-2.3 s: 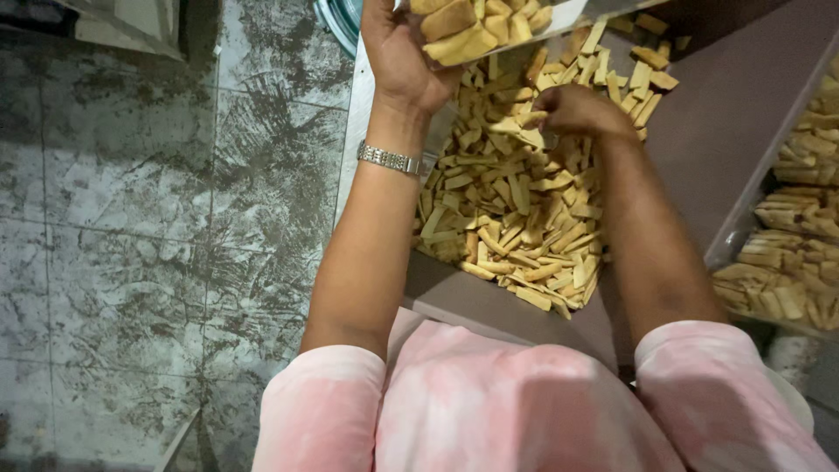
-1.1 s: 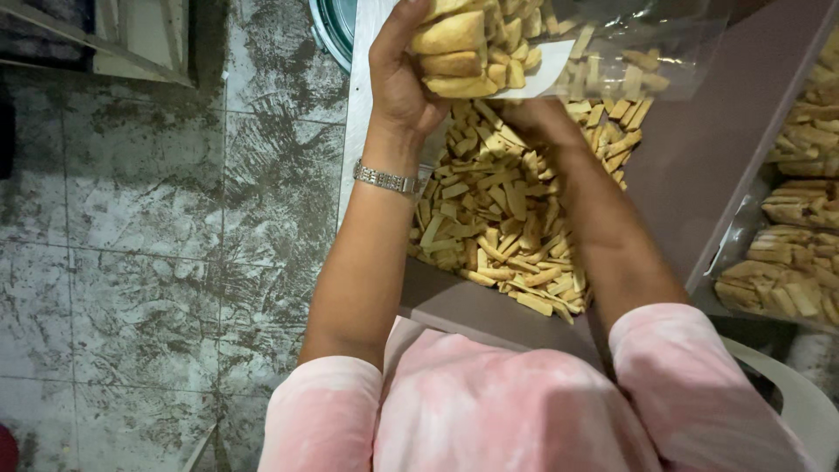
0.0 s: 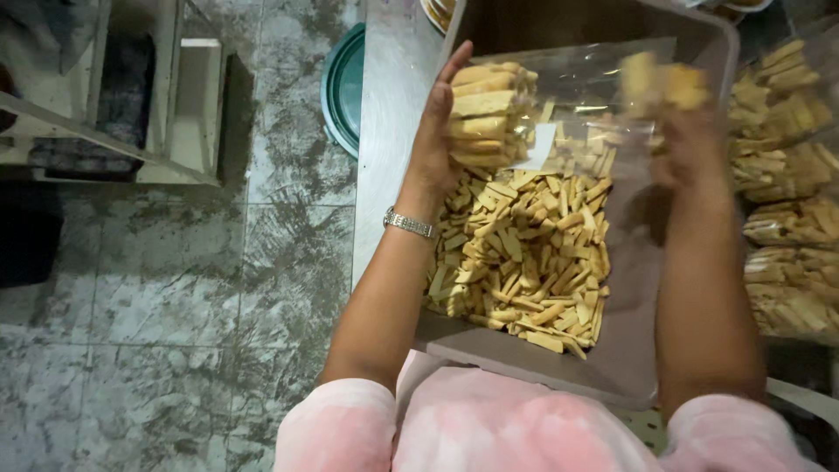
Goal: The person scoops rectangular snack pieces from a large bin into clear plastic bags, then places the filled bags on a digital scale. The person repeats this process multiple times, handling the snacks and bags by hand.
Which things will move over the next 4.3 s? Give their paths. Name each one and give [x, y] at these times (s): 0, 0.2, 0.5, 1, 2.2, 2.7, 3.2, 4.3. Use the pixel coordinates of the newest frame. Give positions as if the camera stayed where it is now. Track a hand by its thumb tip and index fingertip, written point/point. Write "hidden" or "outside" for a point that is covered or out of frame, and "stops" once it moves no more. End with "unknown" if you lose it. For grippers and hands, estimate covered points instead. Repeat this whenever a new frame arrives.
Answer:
clear plastic snack bag with label: [531, 111] [556, 114] [575, 135] [592, 141] [598, 149] [584, 136] [584, 157] [580, 150]
handful of rectangular snack pieces: [662, 85] [742, 106] [674, 139] [641, 139] [632, 145] [652, 147] [625, 152] [616, 160]
left hand: [442, 94]/[466, 50] [466, 70]/[500, 44] [511, 93]/[521, 61] [527, 154]/[543, 45] [559, 161]/[550, 51] [512, 86]/[520, 62] [524, 111]/[546, 54] [526, 101]/[547, 96]
right hand: [655, 93]/[658, 81] [717, 127]/[729, 102] [669, 155]/[666, 137] [657, 151]/[628, 131] [605, 154]/[597, 139] [646, 141]/[630, 121] [611, 159]/[608, 140] [607, 182]/[600, 140]

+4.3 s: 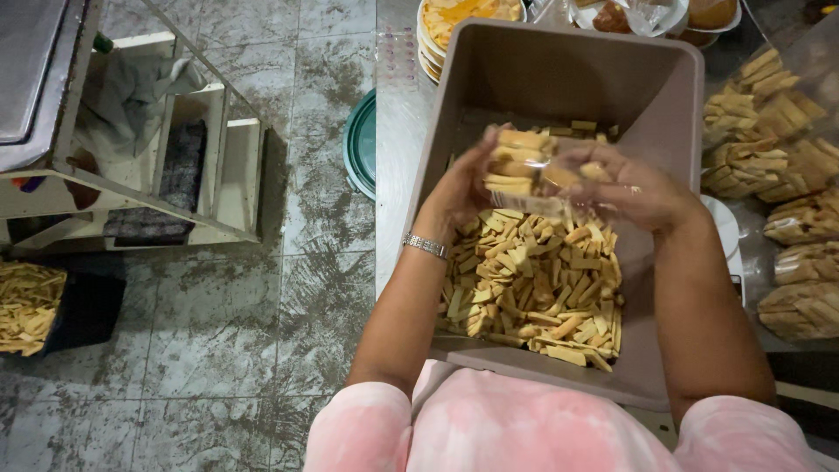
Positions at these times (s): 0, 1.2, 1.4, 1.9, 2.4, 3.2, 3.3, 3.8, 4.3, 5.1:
clear plastic snack bag with label: [544, 170] [552, 169] [535, 172] [538, 171] [541, 168] [547, 153] [551, 156] [556, 161] [541, 164] [546, 174]
handful of rectangular snack pieces: [577, 174] [602, 172] [574, 173] [582, 172] [595, 168] [620, 162] [616, 175] [604, 183] [593, 190] [576, 178]
left hand: [488, 134]/[513, 131] [491, 140]/[525, 139] [487, 132]/[515, 129] [471, 125]/[518, 118] [490, 133]/[506, 103] [519, 180]/[486, 94] [527, 188]/[496, 99] [529, 184]/[504, 106] [505, 146]/[493, 111] [507, 158]/[512, 139]
right hand: [570, 193]/[562, 161] [592, 163]/[588, 137] [562, 186]/[549, 153] [570, 197]/[584, 163] [581, 174]/[571, 159] [624, 157]/[595, 132] [608, 157]/[582, 138] [590, 165]/[580, 146] [586, 179]/[574, 160] [585, 191]/[560, 164]

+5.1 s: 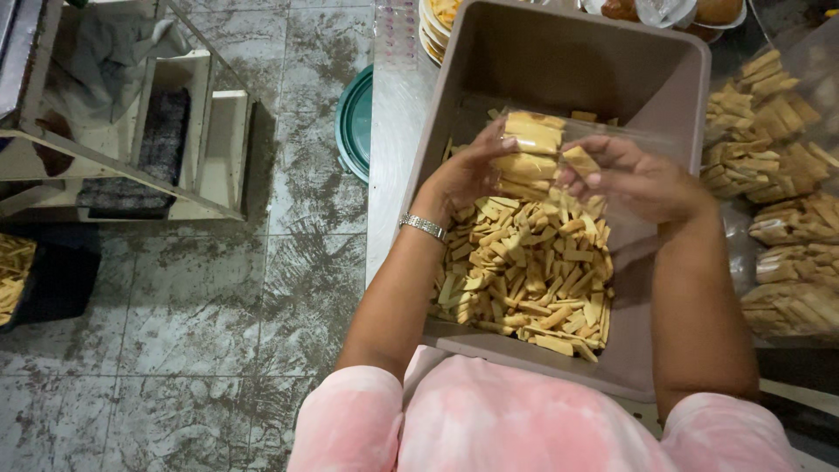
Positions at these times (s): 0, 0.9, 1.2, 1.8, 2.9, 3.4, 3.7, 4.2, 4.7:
clear plastic snack bag with label: [551, 157] [546, 146] [545, 149] [547, 140] [541, 138] [548, 140] [545, 148] [539, 154] [475, 135]
handful of rectangular snack pieces: [581, 163] [571, 154] [564, 154] [562, 142] hidden hidden hidden hidden hidden
left hand: [512, 138]/[516, 119] [501, 119]/[522, 132] [493, 119]/[512, 102] [494, 114]/[503, 101] [477, 107]/[502, 94] [504, 117]/[512, 96] [504, 121]/[505, 87] [490, 124]/[506, 107] [417, 107]/[460, 100]
right hand: [590, 176]/[565, 148] [591, 162]/[571, 143] [586, 175]/[566, 144] [583, 156]/[575, 149] [563, 155]/[545, 150] [564, 145]/[562, 149] [585, 144]/[571, 163] [576, 165]/[562, 168] [533, 226]/[539, 204]

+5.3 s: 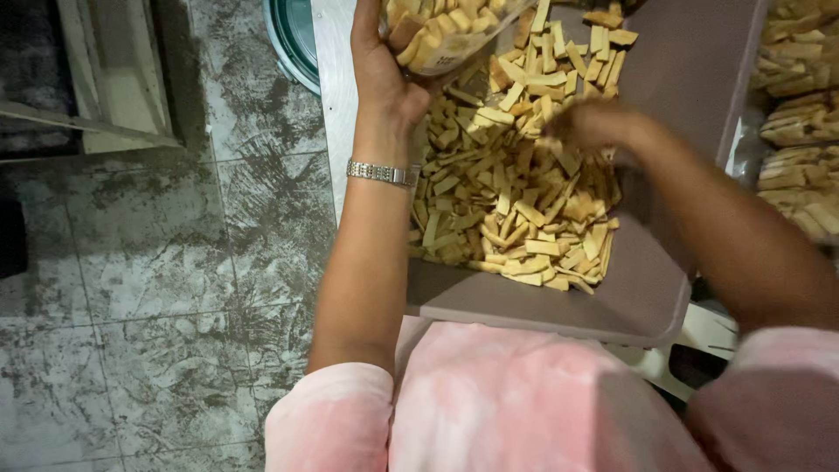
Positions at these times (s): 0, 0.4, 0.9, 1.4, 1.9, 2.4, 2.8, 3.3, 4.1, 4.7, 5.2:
handful of rectangular snack pieces: hidden hidden hidden hidden hidden [543, 126] [563, 121] [557, 112] [549, 107] [528, 86] [507, 109]
right hand: [562, 148]/[542, 133] [541, 109]/[541, 99] [567, 152]/[563, 121] [567, 175]/[572, 158] [511, 161]/[513, 163] [541, 159]/[533, 132] [555, 150]/[549, 132] [557, 140]/[550, 121] [560, 128]/[564, 92] [522, 110]/[525, 89] [512, 127]/[516, 106]

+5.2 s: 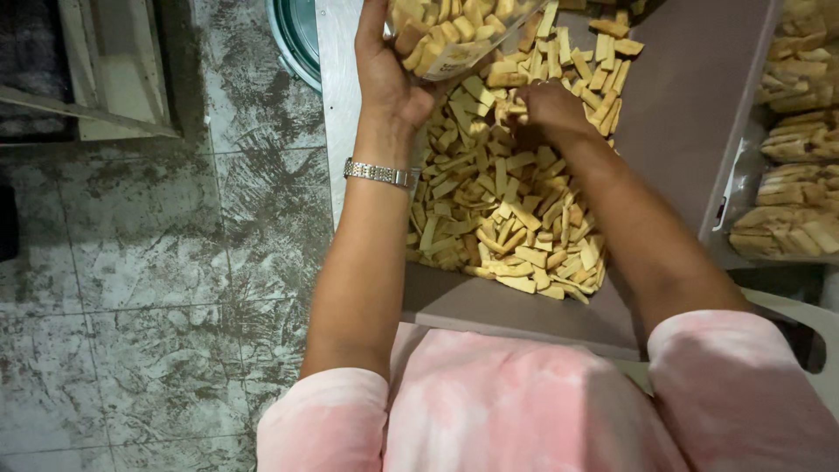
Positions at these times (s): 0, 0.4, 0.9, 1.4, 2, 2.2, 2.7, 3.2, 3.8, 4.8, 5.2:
clear plastic snack bag with label: [456, 34] [459, 34] [465, 28] [467, 21] [475, 7] [481, 4] outside [526, 4] outside outside outside
handful of rectangular snack pieces: [511, 105] [541, 83] [488, 89] [501, 85] [490, 105] [492, 101] outside outside outside [525, 15] [508, 17]
right hand: [517, 124]/[521, 103] [537, 83]/[556, 37] [501, 101]/[484, 73] [506, 110]/[514, 60] [498, 126]/[506, 73] [500, 122]/[513, 66] outside [583, 52]/outside outside [580, 27]/outside [580, 37]/outside

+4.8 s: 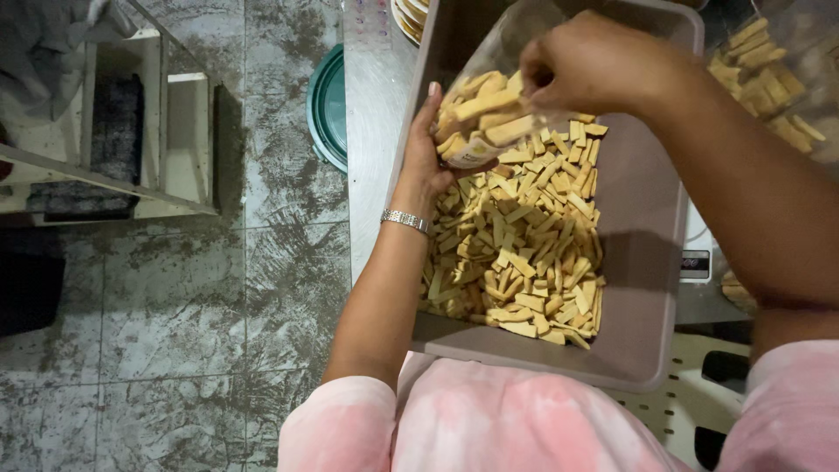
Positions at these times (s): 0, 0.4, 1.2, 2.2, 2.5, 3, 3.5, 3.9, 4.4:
clear plastic snack bag with label: [496, 92] [502, 101] [474, 89] [458, 90] [447, 87] [444, 84] [467, 84] [494, 87] [491, 82]
handful of rectangular snack pieces: [496, 110] [487, 114] [464, 100] [450, 97] [439, 94] [436, 93] [459, 103] [480, 101] hidden
handful of rectangular snack pieces: hidden hidden hidden [510, 118] [511, 113] [491, 106] [520, 42] [525, 56] [502, 48]
left hand: [433, 89]/[475, 97] [441, 90]/[488, 103] [397, 90]/[453, 82] [385, 91]/[434, 82] [377, 92]/[426, 81] [373, 91]/[420, 83] [398, 90]/[442, 84] [428, 83]/[466, 81] [428, 82]/[473, 82]
right hand: [533, 116]/[532, 95] [532, 121]/[533, 88] [531, 123]/[529, 122] [501, 130]/[520, 117] [498, 124]/[519, 108] [477, 114]/[489, 110] [508, 52]/[518, 45] [526, 84]/[511, 36] [495, 92]/[486, 23]

